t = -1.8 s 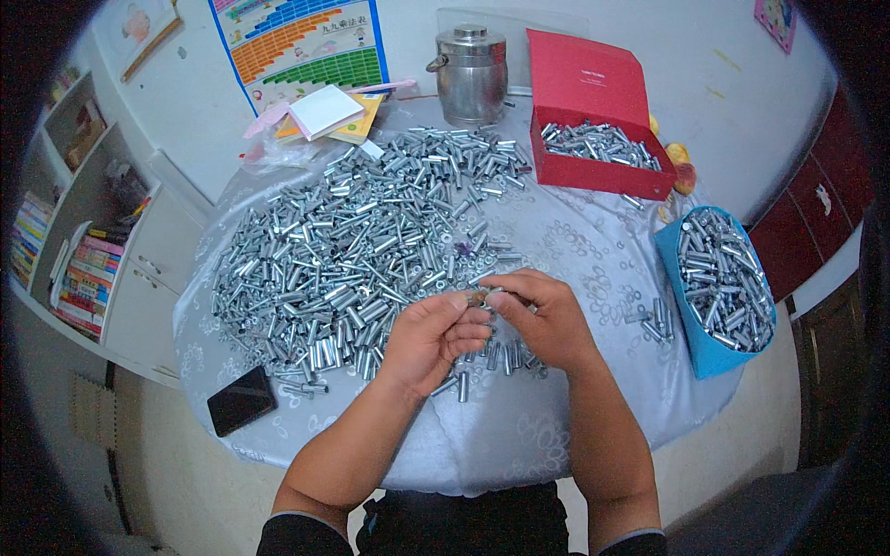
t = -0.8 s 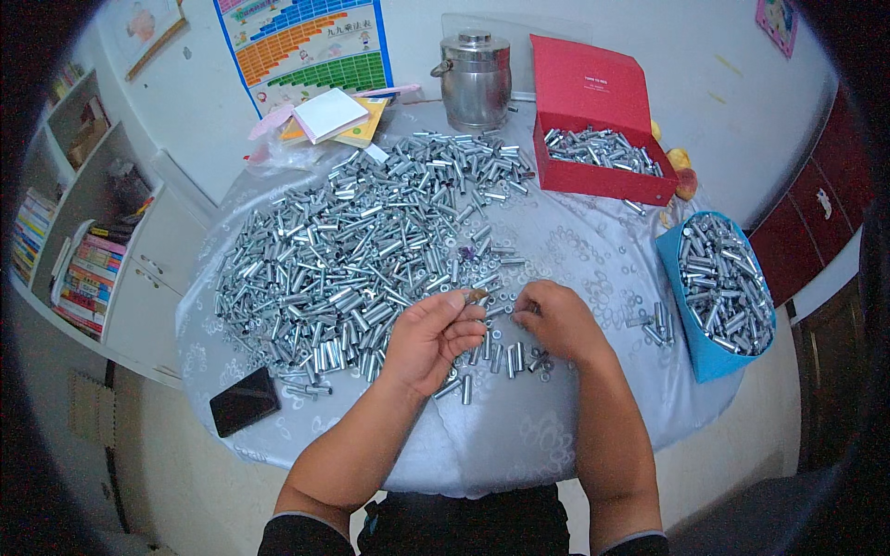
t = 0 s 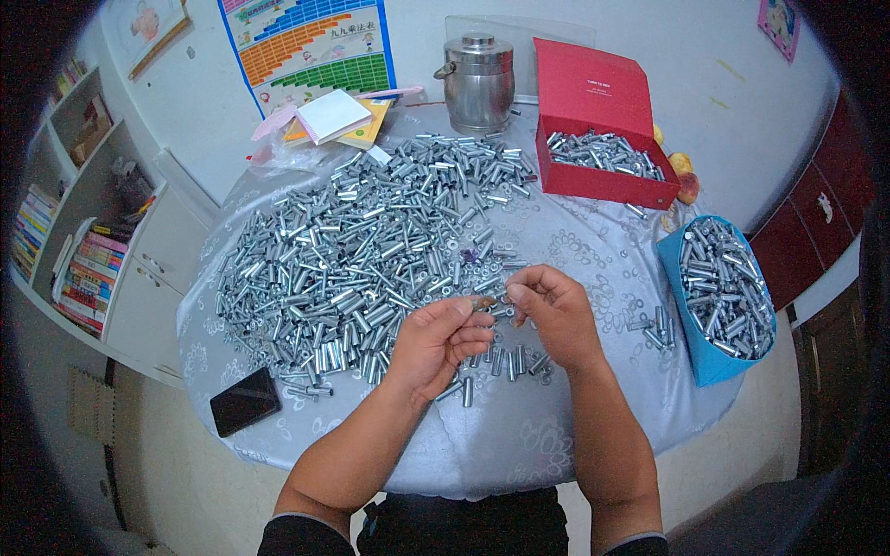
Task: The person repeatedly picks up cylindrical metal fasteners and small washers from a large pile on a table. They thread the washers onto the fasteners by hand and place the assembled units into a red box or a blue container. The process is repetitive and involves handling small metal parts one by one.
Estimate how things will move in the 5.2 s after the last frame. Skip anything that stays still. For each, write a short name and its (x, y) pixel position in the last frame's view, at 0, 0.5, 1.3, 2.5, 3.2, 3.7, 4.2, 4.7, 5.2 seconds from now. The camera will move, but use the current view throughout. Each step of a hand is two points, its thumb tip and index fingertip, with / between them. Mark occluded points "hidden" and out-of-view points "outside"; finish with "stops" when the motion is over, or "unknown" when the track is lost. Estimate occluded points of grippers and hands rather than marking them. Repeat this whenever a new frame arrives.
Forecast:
right hand: (513, 290)/(510, 287) (506, 296)/(503, 289) (524, 307)/(527, 299) (507, 301)/(508, 300) (510, 309)/(510, 310) (511, 292)/(513, 307) (508, 303)/(508, 302) stops

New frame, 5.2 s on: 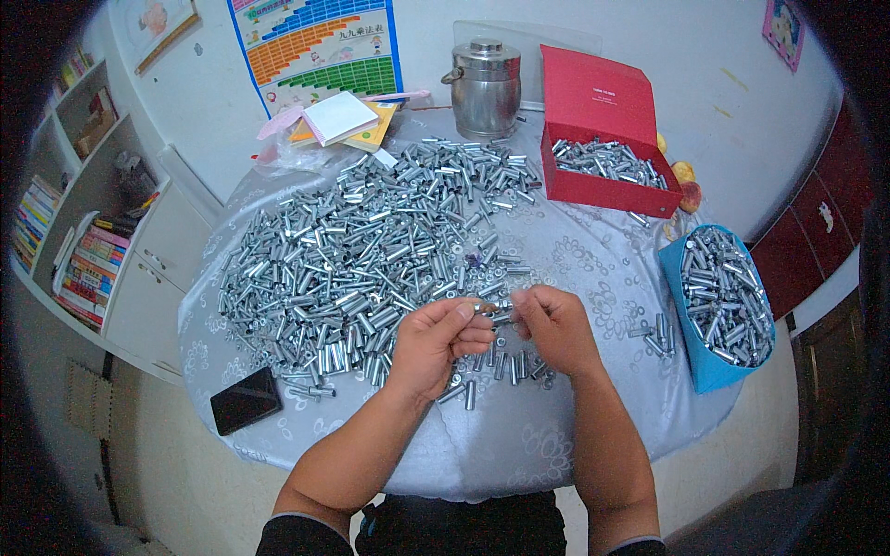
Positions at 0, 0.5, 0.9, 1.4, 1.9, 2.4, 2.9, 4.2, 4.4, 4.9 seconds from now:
rust-stained expansion bolt: (489, 309) (489, 307) (497, 314) (560, 323) (663, 348) (687, 332) (705, 258) hidden hidden (631, 288)
small hex nut: (509, 309) (504, 305) (516, 311) (580, 325) (674, 361) (704, 338) hidden hidden hidden hidden
left hand: (464, 306)/(480, 304) (467, 310)/(477, 301) (483, 325)/(491, 307) (544, 325)/(552, 310) (658, 345)/(662, 334) (679, 334)/(682, 324) (696, 255)/(702, 241) (522, 246)/(526, 243) (470, 250)/(475, 246) (427, 259)/(430, 254)
right hand: (512, 310)/(513, 304) (511, 307)/(509, 299) (521, 310)/(516, 308) (581, 331)/(579, 320) (675, 364)/(676, 356) (705, 345)/(705, 336) (719, 275)/(725, 274) (624, 288)/(633, 291) (578, 273)/(587, 276) (512, 285)/(516, 280)

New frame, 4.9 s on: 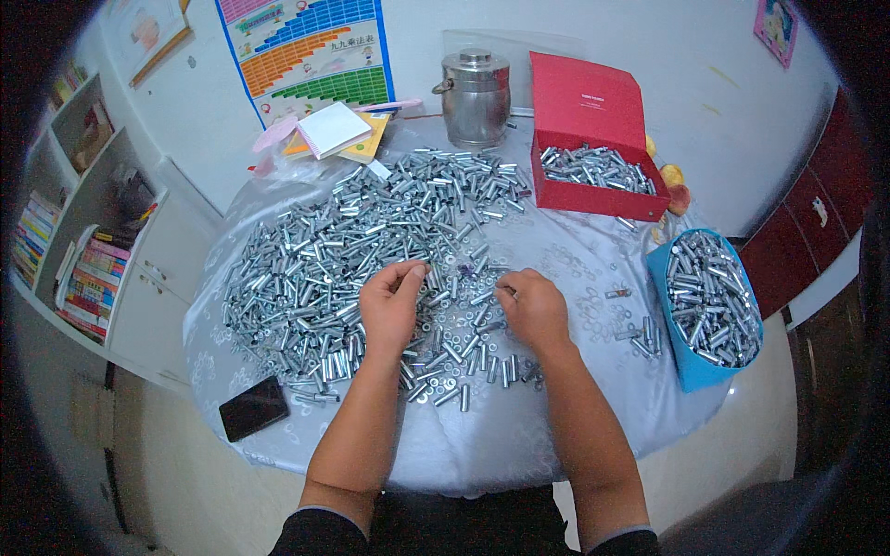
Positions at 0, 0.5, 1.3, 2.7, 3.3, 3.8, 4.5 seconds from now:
silver threaded bolt: hidden hidden (432, 292) (464, 294) stops
silver anchor sleeve: hidden hidden (482, 297) (495, 283) (491, 284) (486, 287) (474, 295)
left hand: (420, 271)/(424, 266) (421, 294)/(420, 288) (429, 287)/(432, 283) (449, 299)/(458, 294) (451, 299)/(459, 295) (450, 300)/(459, 295) (459, 301)/(467, 293)
right hand: (502, 293)/(506, 288) (496, 293)/(503, 291) (495, 299)/(493, 289) (499, 291)/(492, 273) (501, 284)/(495, 276) (497, 290)/(492, 279) (492, 296)/(488, 295)

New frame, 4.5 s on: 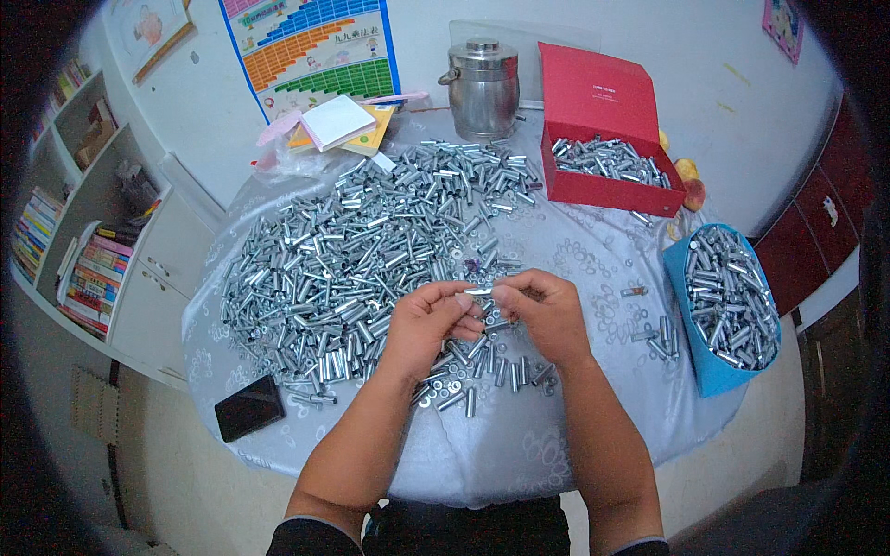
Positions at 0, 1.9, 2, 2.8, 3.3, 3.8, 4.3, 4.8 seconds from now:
right hand: (501, 292)/(496, 291) (521, 286)/(520, 282) (519, 285)/(517, 283) (511, 296)/(509, 288) (530, 306)/(527, 300) (516, 284)/(510, 285) (509, 290)/(503, 286) (513, 313)/(512, 304)

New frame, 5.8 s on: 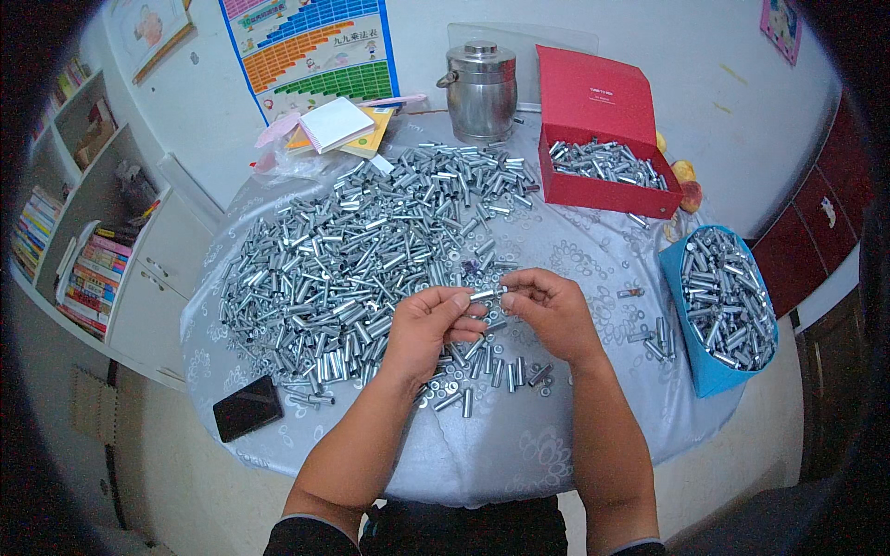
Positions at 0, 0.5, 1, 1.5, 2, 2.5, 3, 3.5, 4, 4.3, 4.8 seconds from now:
silver threaded bolt: (476, 296) (478, 299) (478, 298) (494, 310) (564, 337) (657, 361) (701, 341) (743, 259) (741, 259) hidden hidden
silver anchor sleeve: (483, 295) (483, 297) (485, 298) (501, 309) (570, 338) (662, 363) (704, 343) (746, 264) (742, 262) hidden hidden
small hex nut: (503, 291) (502, 294) (500, 297) (516, 308) (587, 342) (675, 369) (715, 350) (755, 275) hidden hidden hidden
left hand: (461, 295)/(472, 295) (463, 298)/(473, 294) (464, 300)/(473, 294) (483, 311)/(491, 302) (553, 339)/(562, 328) (651, 365)/(659, 353) (694, 341)/(700, 332) (734, 256)/(736, 247) (722, 249)/(733, 252) (723, 242)/(732, 243) (647, 250)/(654, 246)
right hand: (507, 301)/(504, 284) (508, 291)/(505, 304) (506, 292)/(508, 307) (523, 299)/(523, 318) (594, 340)/(586, 354) (679, 365)/(671, 362) (720, 352)/(715, 348) (758, 282)/(755, 278) (750, 272)/(750, 272) (752, 272)/(750, 273) (709, 257)/(709, 256)

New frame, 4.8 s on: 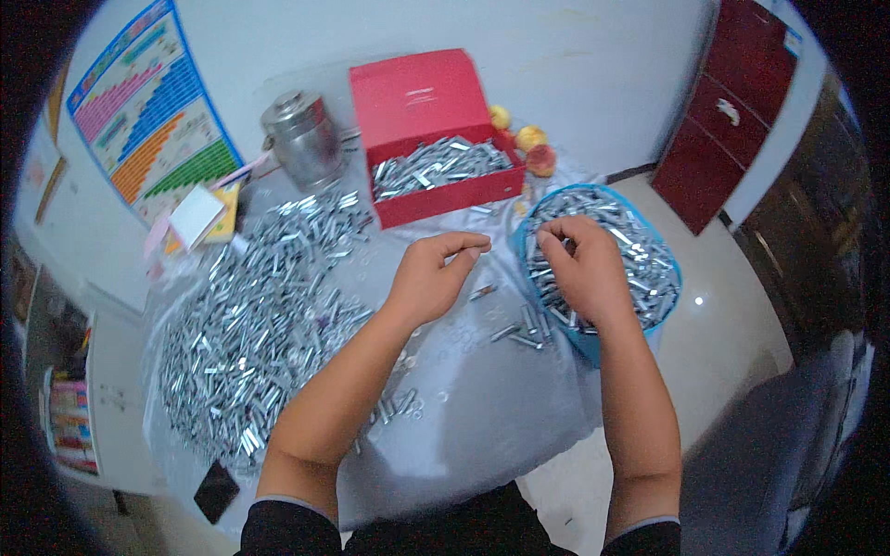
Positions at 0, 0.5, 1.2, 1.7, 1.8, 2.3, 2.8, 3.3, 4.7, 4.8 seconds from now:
silver anchor sleeve: hidden hidden (355, 355) (351, 355) (351, 355) (351, 356) (354, 357) (354, 354) (356, 324) (355, 320)
left hand: (473, 254)/(484, 244) (336, 329)/(344, 317) (324, 368)/(324, 360) (302, 353)/(301, 338) (302, 351)/(305, 336) (306, 352)/(306, 337) (306, 349)/(298, 337) (306, 346)/(299, 341) (310, 339)/(307, 324) (311, 339)/(307, 326)
right hand: (546, 238)/(550, 233) (389, 311)/(393, 308) (357, 359)/(350, 349) (357, 361)/(358, 350) (357, 362)/(358, 350) (358, 363)/(359, 350) (360, 364)/(362, 352) (360, 359)/(360, 347) (364, 337)/(357, 317) (365, 331)/(358, 310)

